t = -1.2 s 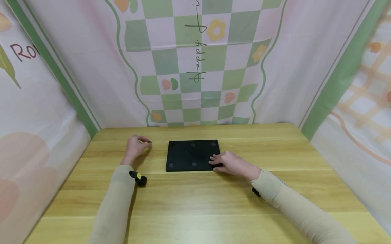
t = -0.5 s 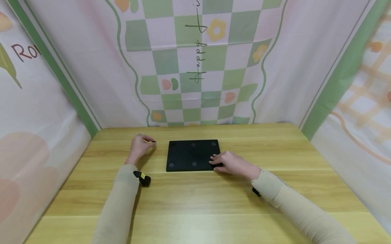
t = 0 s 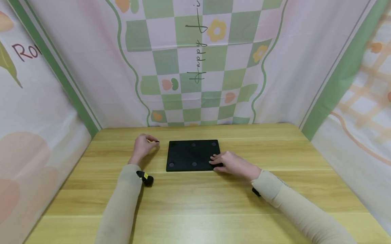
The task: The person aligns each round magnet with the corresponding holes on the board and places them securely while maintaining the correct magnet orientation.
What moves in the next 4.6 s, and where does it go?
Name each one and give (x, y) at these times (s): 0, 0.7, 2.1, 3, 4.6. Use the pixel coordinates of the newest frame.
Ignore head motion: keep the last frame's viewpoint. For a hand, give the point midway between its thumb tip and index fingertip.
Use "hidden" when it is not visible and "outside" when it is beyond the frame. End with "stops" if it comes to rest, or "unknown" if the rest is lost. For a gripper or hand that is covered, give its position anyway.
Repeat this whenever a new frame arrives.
small dark round magnet: (157, 142) (162, 142) (169, 142) (172, 142) hidden
left hand: (166, 142) (171, 142) (178, 143) (181, 143) unknown

